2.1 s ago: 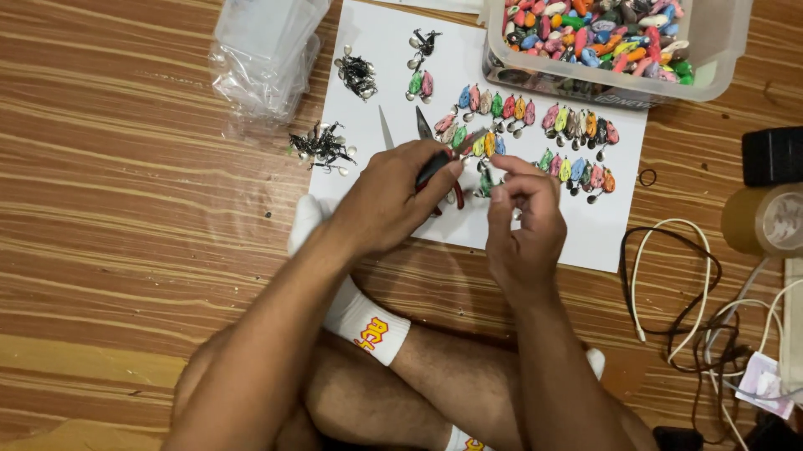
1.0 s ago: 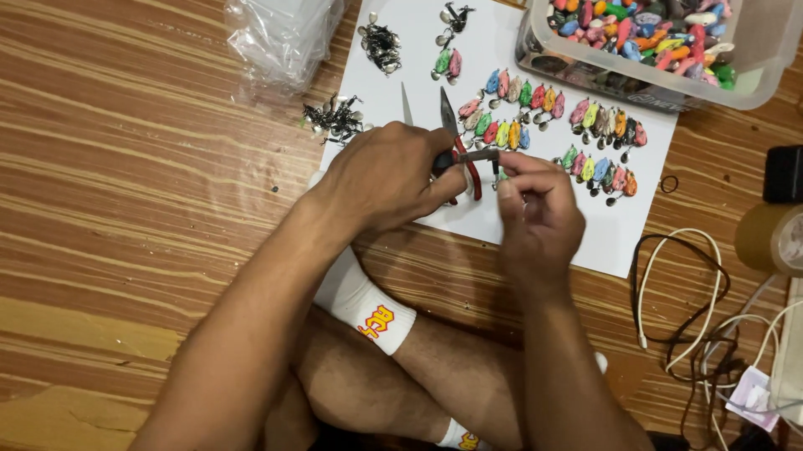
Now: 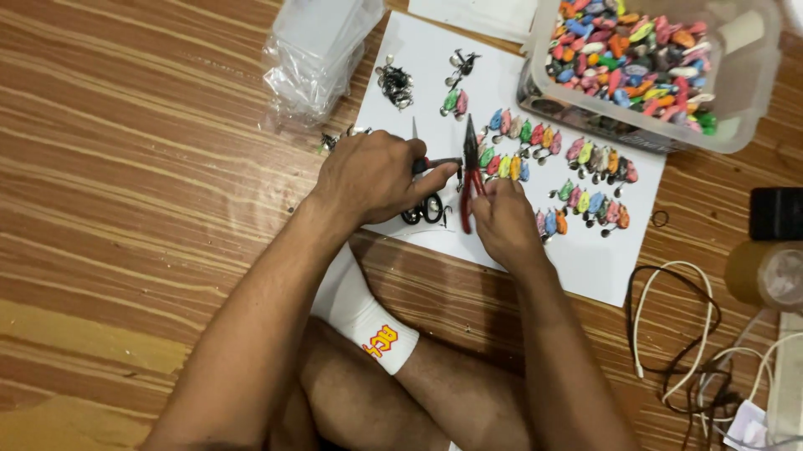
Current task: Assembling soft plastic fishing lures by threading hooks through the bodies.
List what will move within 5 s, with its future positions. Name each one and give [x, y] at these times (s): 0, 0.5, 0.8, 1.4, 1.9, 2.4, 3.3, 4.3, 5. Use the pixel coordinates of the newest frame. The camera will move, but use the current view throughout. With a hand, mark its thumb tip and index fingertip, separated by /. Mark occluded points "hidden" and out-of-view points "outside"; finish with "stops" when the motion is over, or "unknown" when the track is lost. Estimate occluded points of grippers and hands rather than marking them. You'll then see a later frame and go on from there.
small pliers with red and black handles: [423, 165] [430, 167] [427, 163] [424, 157] [426, 152] [427, 149] [427, 152] [425, 149] [416, 148]
long-nose pliers with red handles: [472, 169] [520, 243] [472, 251] [459, 225] [468, 220] [473, 240] [472, 233] [470, 236] [490, 252]
left hand: [448, 168]/[407, 175] [461, 172]/[413, 172] [455, 170]/[408, 167] [450, 164]/[412, 169] [459, 155]/[418, 165] [461, 153]/[415, 163] [460, 158]/[411, 165] [457, 156]/[411, 160] [450, 155]/[403, 163]
right hand: [478, 204]/[486, 196] [509, 269]/[518, 229] [467, 269]/[478, 215] [460, 236]/[474, 185] [472, 228]/[481, 173] [477, 251]/[493, 194] [462, 254]/[483, 183] [464, 258]/[478, 187] [487, 270]/[493, 204]

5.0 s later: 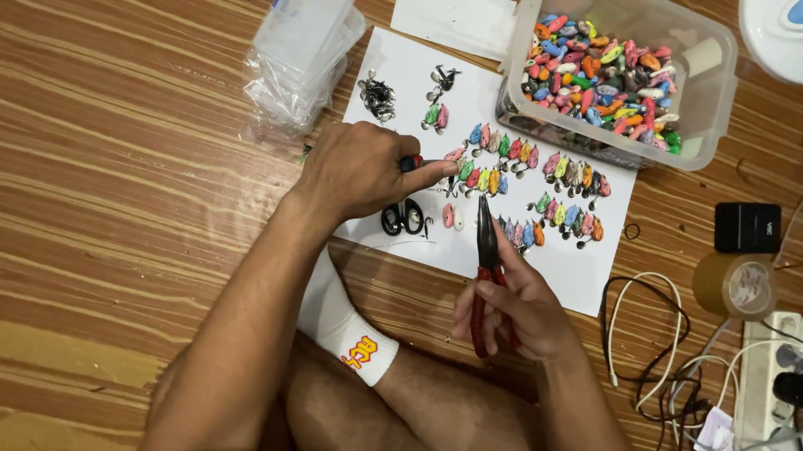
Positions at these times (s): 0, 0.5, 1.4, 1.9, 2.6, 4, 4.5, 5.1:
small pliers with red and black handles: [410, 163] [409, 166] [405, 163] [418, 172] [441, 193] [456, 213] [451, 206] [420, 179]
long-nose pliers with red handles: [488, 268] [480, 261] [476, 252] [535, 224] [555, 215] [551, 268] [550, 249] [467, 275]
black fishing hook with spinner blade: [450, 184] [449, 187] [443, 179] hidden hidden [502, 228] [489, 218] [456, 199]
left hand: [445, 170]/[396, 177] [444, 171]/[397, 182] [438, 167]/[398, 173] [424, 185]/[403, 166] [442, 213]/[446, 201] [468, 221]/[446, 220] [466, 213]/[433, 212] [454, 184]/[393, 187]
right hand: [483, 285]/[487, 217] [477, 276]/[481, 211] [471, 263]/[467, 209] [525, 239]/[521, 195] [526, 227]/[529, 201] [507, 234]/[513, 245] [500, 226]/[504, 232] [467, 286]/[474, 218]

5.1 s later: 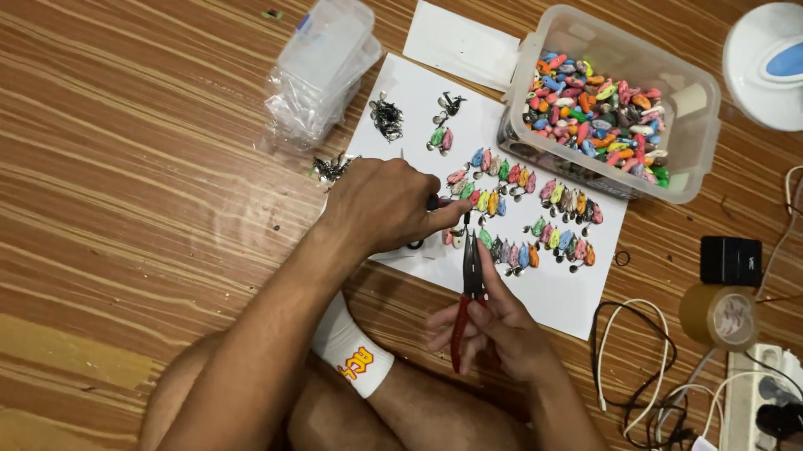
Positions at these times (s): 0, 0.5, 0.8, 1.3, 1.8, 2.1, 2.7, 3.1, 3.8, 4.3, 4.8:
long-nose pliers with red handles: [473, 294] [477, 282] [474, 275] [477, 291] [466, 278] [470, 272] [469, 270] [516, 269] [476, 291] [468, 279] [482, 298]
black fishing hook with spinner blade: [467, 222] [471, 221] [465, 219] [466, 223] [470, 222] [474, 219] [475, 214] [483, 232] [481, 214] [474, 214] [473, 216]
left hand: [467, 207]/[408, 207] [469, 207]/[422, 210] [465, 205]/[418, 207] [464, 206]/[420, 209] [470, 209]/[423, 216] [474, 204]/[426, 216] [469, 202]/[428, 213] [480, 210]/[429, 220] [480, 199]/[421, 208] [482, 201]/[422, 210] [478, 202]/[422, 202]
right hand: [474, 304]/[480, 242] [479, 286]/[481, 230] [459, 290]/[473, 223] [479, 299]/[488, 240] [465, 280]/[481, 230] [472, 275]/[485, 227] [469, 272]/[490, 221] [487, 255]/[491, 244] [477, 302]/[459, 264] [457, 284]/[448, 256] [490, 299]/[464, 263]

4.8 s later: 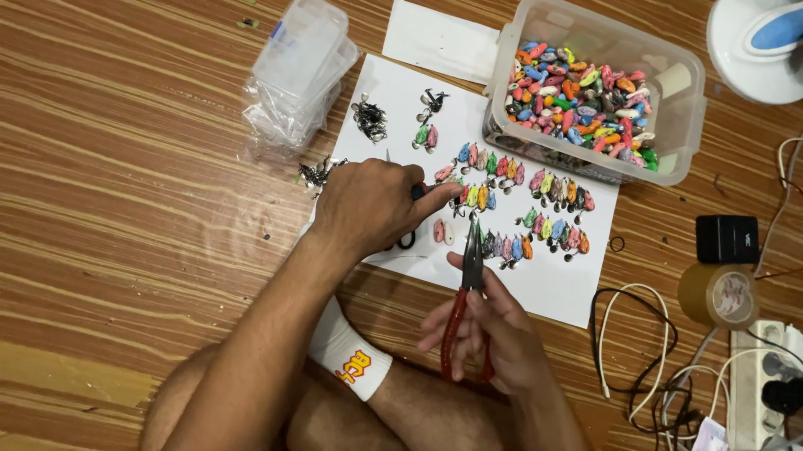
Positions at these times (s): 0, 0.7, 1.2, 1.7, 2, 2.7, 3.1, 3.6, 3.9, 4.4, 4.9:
small pliers with red and black handles: [419, 190] [422, 196] [409, 194] [416, 189] [401, 173] [394, 182] stops
long-nose pliers with red handles: [470, 288] [461, 275] [484, 257] [526, 225] [548, 222] [541, 213] [545, 267] [536, 279] [533, 281] [529, 283] [503, 291]
black fishing hook with spinner blade: [454, 207] [456, 213] [447, 208] [486, 217] [511, 222] [496, 228] [496, 228] [496, 246] [492, 248] [489, 249] [468, 251]
left hand: [457, 192]/[403, 198] [456, 198]/[402, 202] [440, 191]/[399, 209] [437, 202]/[409, 194] [405, 189]/[394, 165] [484, 241]/[490, 228] [484, 243]/[510, 215] [488, 255]/[513, 235] [482, 258]/[508, 237] [478, 257]/[507, 240] [460, 260]/[479, 252]
right hand: [477, 289]/[451, 255] [462, 274]/[437, 259] [466, 261]/[467, 231] [502, 220]/[491, 217] [529, 219]/[516, 218] [509, 231]/[505, 204] [539, 283]/[530, 250] [533, 293]/[517, 263] [529, 292]/[512, 265] [524, 290]/[506, 266] [489, 300]/[486, 295]

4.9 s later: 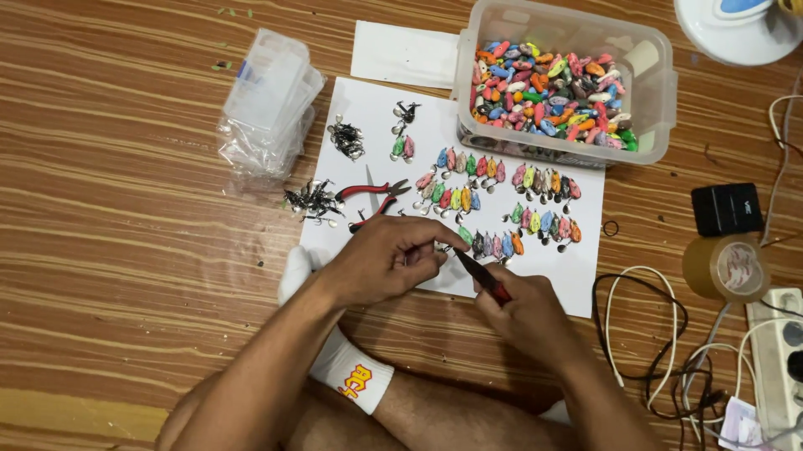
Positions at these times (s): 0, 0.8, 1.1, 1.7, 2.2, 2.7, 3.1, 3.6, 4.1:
long-nose pliers with red handles: [493, 287] [504, 260] [514, 259] [500, 249] [522, 236] [528, 229] [527, 225] [521, 256] [518, 262]
black fishing hook with spinner blade: [445, 249] [464, 256] [469, 244] [450, 230] [473, 229] [482, 229] [482, 229] [458, 221] [457, 233]
left hand: [439, 259]/[456, 249] [450, 267]/[448, 261] [458, 243]/[465, 232] [442, 214]/[450, 199] [450, 222]/[458, 211] [454, 229]/[461, 220] [459, 236]/[465, 228] [452, 237]/[473, 204] [449, 244]/[472, 224]
right hand: [481, 297]/[478, 293] [474, 265]/[471, 250] [477, 257]/[476, 252] [457, 251]/[465, 243] [494, 232]/[486, 232] [502, 228]/[494, 226] [500, 228]/[492, 226] [517, 268]/[506, 241] [513, 273]/[495, 248]

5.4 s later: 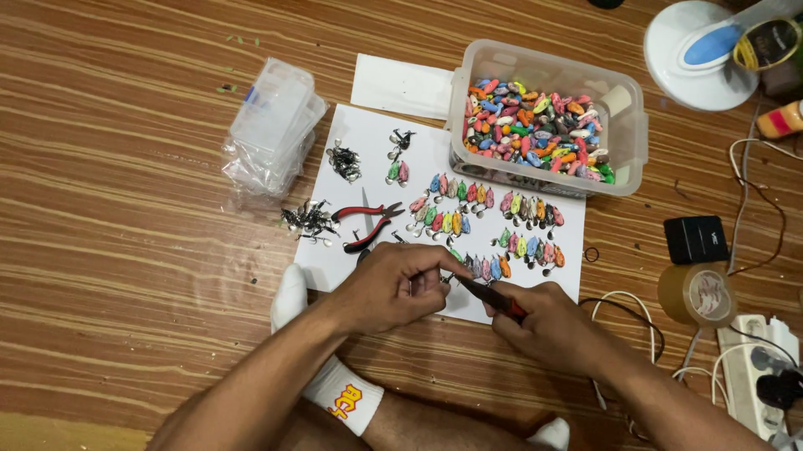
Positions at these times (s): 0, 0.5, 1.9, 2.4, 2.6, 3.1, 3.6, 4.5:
long-nose pliers with red handles: [507, 306] [499, 307] [442, 294] [436, 292] [444, 298] stops
black fishing hook with spinner blade: [448, 277] [442, 277] [408, 233] [410, 217] [406, 217] [404, 220] [414, 235] [484, 218]
left hand: [441, 300]/[465, 280] [437, 295]/[459, 278] [403, 244]/[409, 232] [402, 217]/[408, 208] [404, 220]/[401, 203] [397, 224]/[397, 207] [414, 240]/[407, 217] [476, 234]/[480, 216]
right hand: [494, 322]/[492, 320] [486, 317]/[480, 306] [446, 304]/[444, 284] [440, 304]/[441, 282] [409, 299]/[409, 283] [376, 300]/[375, 296] [371, 295]/[376, 286] [627, 256]/[615, 245]

